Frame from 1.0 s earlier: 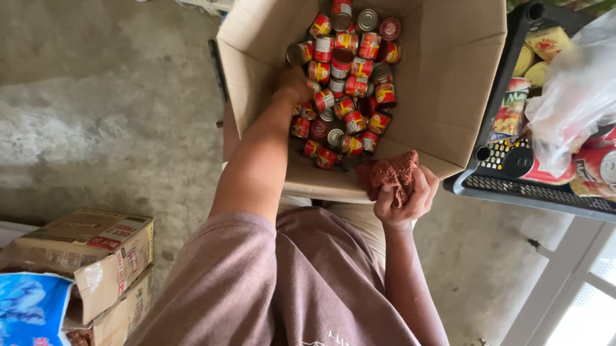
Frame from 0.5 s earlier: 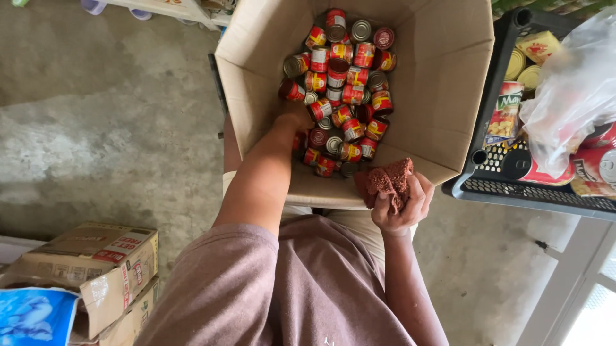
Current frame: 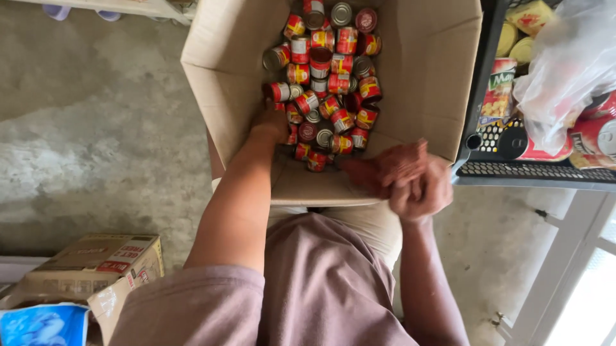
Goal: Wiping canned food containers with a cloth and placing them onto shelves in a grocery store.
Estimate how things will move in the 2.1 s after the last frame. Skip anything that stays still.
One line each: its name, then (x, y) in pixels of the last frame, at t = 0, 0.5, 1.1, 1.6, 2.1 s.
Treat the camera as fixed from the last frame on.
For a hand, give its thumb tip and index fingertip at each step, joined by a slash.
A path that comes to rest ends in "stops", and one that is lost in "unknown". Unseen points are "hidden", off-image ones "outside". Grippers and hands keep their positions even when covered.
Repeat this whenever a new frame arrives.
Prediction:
reddish-brown cloth: (390, 168) (402, 157) (400, 146) (486, 134) (469, 130)
small red and yellow can: (343, 119) (343, 119) hidden hidden (328, 84)
left hand: (282, 131)/(281, 119) (309, 106)/(314, 100) (346, 102)/(350, 89) (347, 99)/(350, 90) (329, 117)/(329, 112)
right hand: (396, 180)/(415, 159) (416, 168)/(423, 142) (418, 154)/(422, 131) (516, 160)/(516, 130) (503, 148)/(499, 131)

